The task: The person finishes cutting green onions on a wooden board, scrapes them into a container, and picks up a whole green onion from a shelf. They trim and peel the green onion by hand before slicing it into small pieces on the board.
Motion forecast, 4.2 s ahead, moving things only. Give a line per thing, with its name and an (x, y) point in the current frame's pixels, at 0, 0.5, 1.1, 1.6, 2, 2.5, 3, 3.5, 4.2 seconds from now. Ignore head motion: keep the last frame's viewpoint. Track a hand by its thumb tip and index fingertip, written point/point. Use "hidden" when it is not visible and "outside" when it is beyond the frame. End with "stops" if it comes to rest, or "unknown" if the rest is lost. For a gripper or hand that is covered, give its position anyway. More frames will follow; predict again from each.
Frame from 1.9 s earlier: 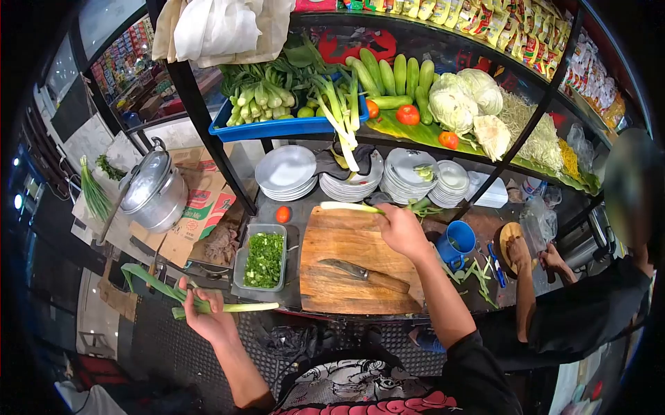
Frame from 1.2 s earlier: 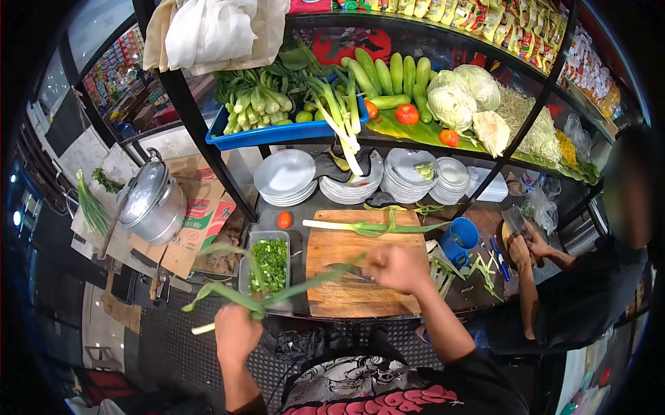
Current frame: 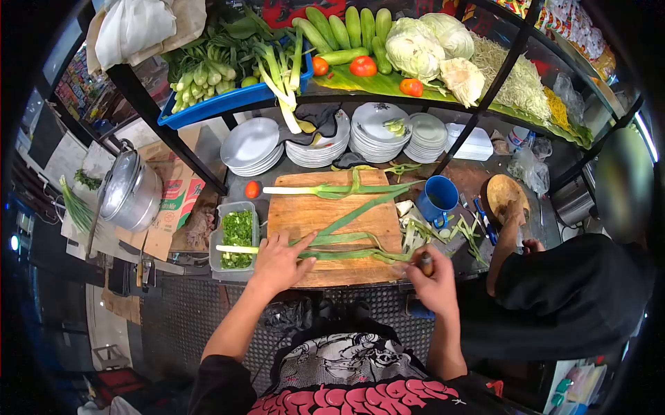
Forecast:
leafy green onion: (296, 249) (314, 247) (306, 255) (306, 259) (301, 255) (306, 254) stops
kitchen knife with wooden handle: (426, 259) (422, 239) (448, 212) (380, 240) (409, 234) (394, 237) (399, 217) (372, 256) (401, 250)
left hand: (313, 264)/(311, 233) (351, 255)/(351, 230) (329, 269)/(332, 256) (335, 262)/(345, 246) (322, 257)/(324, 245) (340, 248)/(346, 242) (341, 244)/(341, 237) (346, 242)/(345, 232) (350, 244)/(352, 234)
right hand: (403, 266)/(410, 261) (408, 258)/(420, 224) (428, 228)/(438, 203) (389, 253)/(383, 239) (403, 247)/(402, 229) (377, 260)/(377, 249) (395, 222)/(395, 216) (376, 280)/(377, 250) (400, 278)/(408, 258)

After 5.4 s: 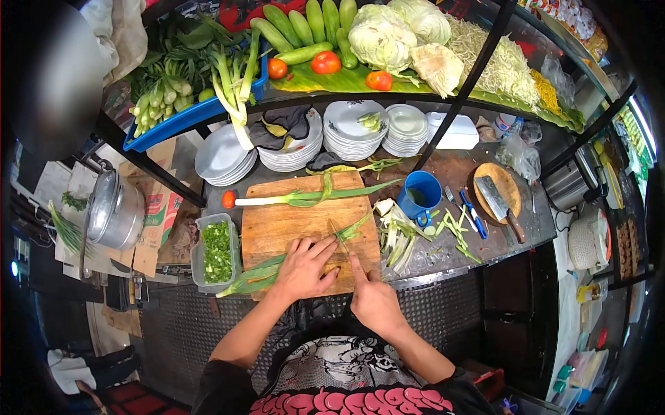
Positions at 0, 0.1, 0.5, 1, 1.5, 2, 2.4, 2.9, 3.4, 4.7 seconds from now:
leafy green onion: (286, 266) (286, 264) (288, 262) (281, 263) (275, 270) (272, 271) (273, 271) (277, 269) stops
kitchen knife with wooden handle: (349, 255) (349, 255) (354, 264) (373, 286) (375, 262) (363, 273) (358, 265) (390, 254) (354, 261) (358, 263)
left hand: (334, 270)/(332, 244) (334, 271)/(333, 243) (330, 270)/(335, 242) (328, 266)/(333, 243) (323, 255)/(328, 247) (324, 252)/(327, 245) (330, 251)/(332, 242) (348, 274)/(334, 241) (345, 273)/(333, 241) (332, 255)/(331, 245)
right hand: (359, 293)/(356, 256) (358, 293)/(355, 255) (365, 304)/(365, 263) (382, 321)/(381, 289) (381, 293)/(382, 261) (377, 300)/(373, 270) (371, 299)/(364, 263) (391, 285)/(396, 249) (365, 297)/(361, 259) (367, 299)/(365, 264)

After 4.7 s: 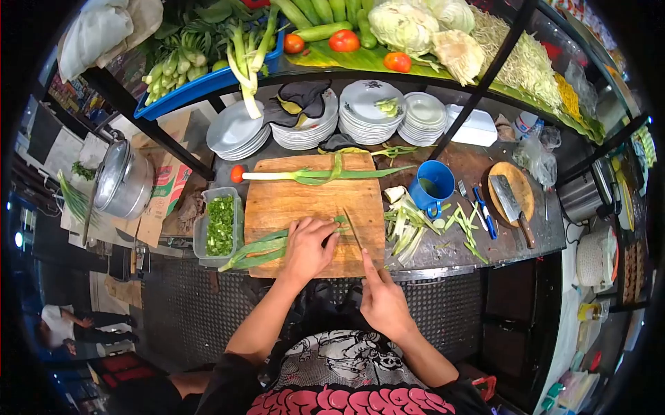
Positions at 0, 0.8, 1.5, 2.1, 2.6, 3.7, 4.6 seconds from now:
kitchen knife with wooden handle: (361, 247) (353, 248) (366, 262) stops
left hand: (335, 237)/(336, 226) (332, 224)/(332, 221) (332, 222)/(334, 219) (332, 223)/(333, 218) (336, 222)/(333, 218) (334, 243)/(335, 222) (333, 251)/(334, 221)
right hand: (366, 286)/(368, 248) (359, 286)/(359, 246) (379, 302)/(371, 266) (374, 294)/(369, 261) (376, 294)/(373, 263) (375, 292)/(371, 261) (374, 297)/(372, 263)

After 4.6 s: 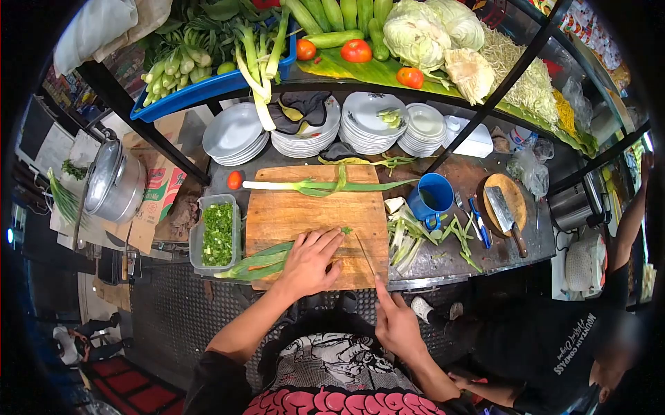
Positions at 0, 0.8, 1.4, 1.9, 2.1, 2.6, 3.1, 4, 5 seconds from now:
kitchen knife with wooden handle: (372, 271) (367, 271) (368, 280) (362, 275) (364, 278) (364, 283) (354, 270) (359, 284) (349, 270)
left hand: (338, 264)/(340, 234) (337, 264)/(338, 236) (337, 264)/(337, 236) (337, 264)/(335, 236) (336, 264)/(335, 237) (336, 265)/(334, 238) (336, 265)/(331, 239) (333, 266)/(329, 240) (330, 267)/(327, 242)
right hand: (379, 309)/(378, 276) (374, 306)/(370, 274) (376, 314)/(373, 283) (370, 309)/(366, 276) (372, 314)/(369, 282) (370, 316)/(367, 285) (359, 302)/(355, 269) (369, 318)/(364, 286) (357, 303)/(354, 271)

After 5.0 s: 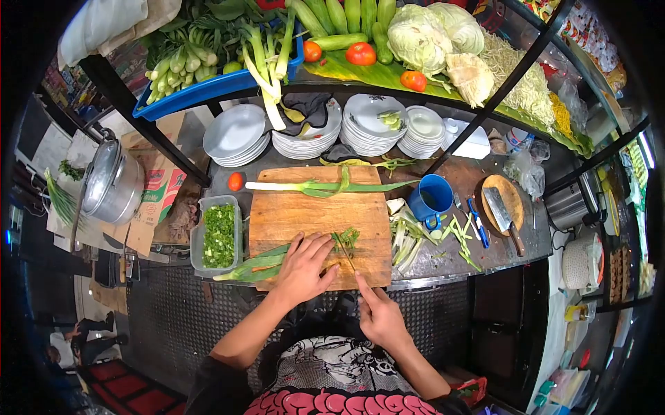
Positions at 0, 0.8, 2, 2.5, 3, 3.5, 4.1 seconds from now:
left hand: (335, 267)/(331, 242) (324, 248)/(329, 237) (319, 248)/(319, 244) (321, 248)/(319, 244) (321, 248)/(318, 244) (321, 248)/(319, 244) (319, 249)/(321, 231)

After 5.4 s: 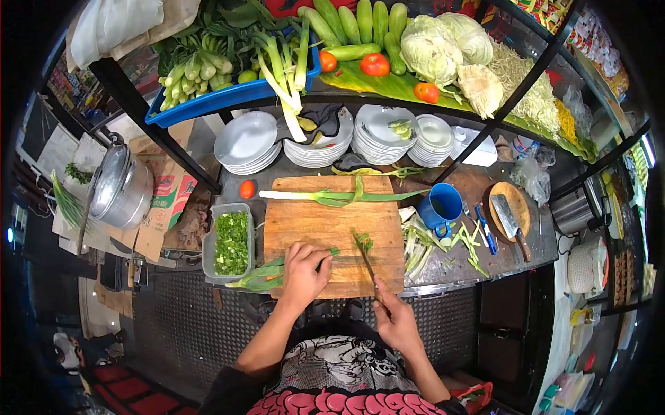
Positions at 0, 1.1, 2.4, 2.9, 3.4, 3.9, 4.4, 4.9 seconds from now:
kitchen knife with wooden handle: (372, 274) (382, 239) (380, 262) (363, 286) (363, 286) (360, 281) (356, 275) (374, 297)
small pile of sliced green onion: (364, 242) (359, 234) (360, 216) stops
left hand: (328, 260)/(327, 255) (319, 266)/(320, 258) (340, 262)/(340, 257) (339, 261)/(340, 256) (340, 261)/(339, 258) (341, 266)/(341, 254) (345, 287)/(340, 255) (331, 297)/(341, 255)
right hand: (376, 306)/(377, 277) (402, 249)/(392, 239) (382, 293)/(386, 269) (368, 311)/(369, 283) (369, 316)/(367, 285) (368, 314)/(365, 281) (365, 308)/(362, 276) (384, 329)/(379, 300)

